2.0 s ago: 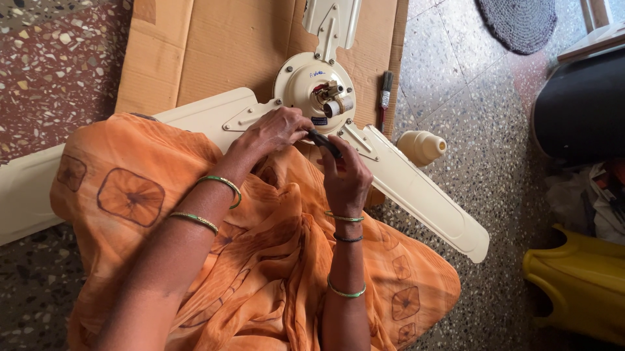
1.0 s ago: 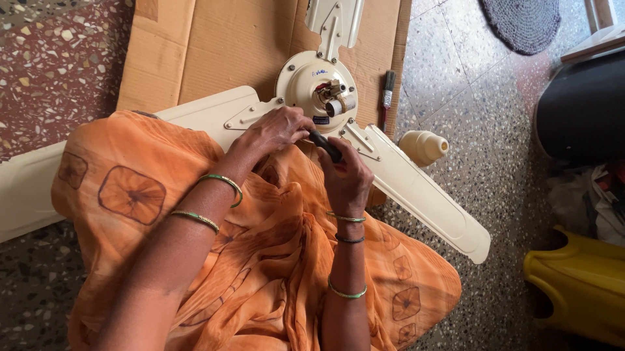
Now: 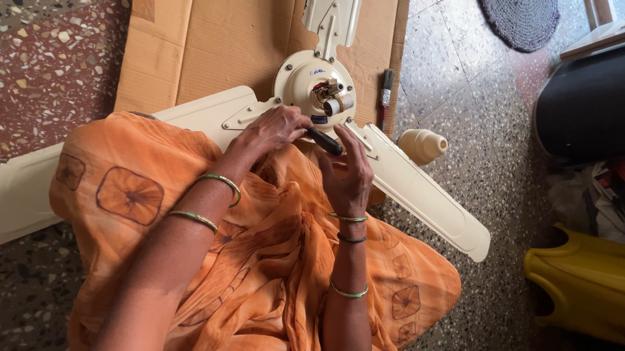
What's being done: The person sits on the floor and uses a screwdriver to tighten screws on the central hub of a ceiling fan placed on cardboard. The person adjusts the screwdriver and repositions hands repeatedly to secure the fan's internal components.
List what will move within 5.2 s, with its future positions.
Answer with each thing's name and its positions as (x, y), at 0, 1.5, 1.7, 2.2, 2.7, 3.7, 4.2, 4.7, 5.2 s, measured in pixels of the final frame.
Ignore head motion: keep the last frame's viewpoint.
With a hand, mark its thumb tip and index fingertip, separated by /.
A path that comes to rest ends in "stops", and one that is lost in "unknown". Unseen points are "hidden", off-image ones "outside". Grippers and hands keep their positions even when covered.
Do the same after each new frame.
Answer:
black-handled screwdriver: (322, 139) (302, 175) (298, 180) (302, 168) (316, 135) (327, 123) stops
left hand: (305, 134)/(310, 128) (286, 173)/(296, 165) (280, 178)/(290, 169) (285, 168)/(290, 164) (305, 144)/(303, 142) (306, 126)/(309, 118) (305, 122)/(309, 119) (304, 120)/(310, 116) (306, 118)/(314, 114)
right hand: (320, 155)/(337, 131) (305, 183)/(313, 161) (308, 191)/(316, 167) (311, 177)/(318, 150) (323, 140)/(333, 118) (331, 126)/(350, 109) (333, 128)/(346, 103) (329, 128)/(343, 112) (330, 129)/(344, 113)

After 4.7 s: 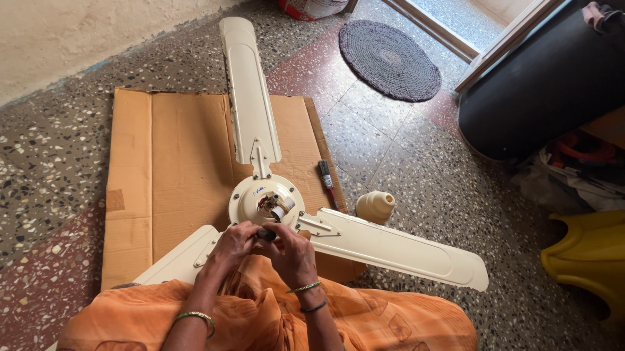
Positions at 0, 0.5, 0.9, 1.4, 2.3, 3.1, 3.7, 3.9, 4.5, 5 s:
right hand: (261, 241)/(265, 225) (261, 241)/(267, 225) (262, 240)/(268, 224) (267, 239)/(274, 216) (265, 240)/(268, 225) (264, 241)/(269, 223) (266, 243)/(273, 220) (267, 240)/(270, 223) (268, 244)/(273, 219) (269, 241)/(270, 216)

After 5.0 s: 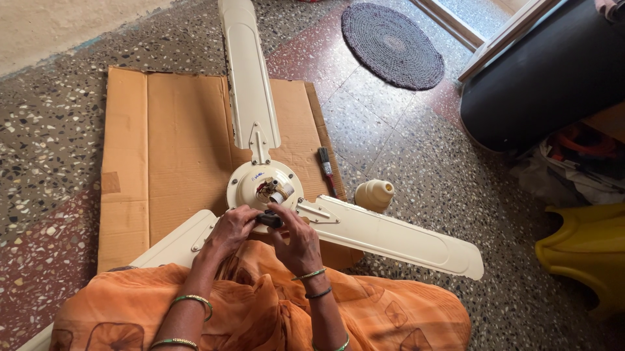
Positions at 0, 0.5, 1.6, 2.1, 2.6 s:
black-handled screwdriver: (267, 219) (266, 220) (268, 219) (285, 215) (288, 219)
left hand: (257, 221)/(263, 213) (257, 221)/(263, 213) (258, 220)/(264, 212) (244, 213)/(245, 210) (241, 207)/(232, 212)
right hand: (269, 231)/(270, 206) (266, 229)/(268, 211) (269, 228)/(271, 209) (289, 215)/(299, 205) (290, 216)/(299, 207)

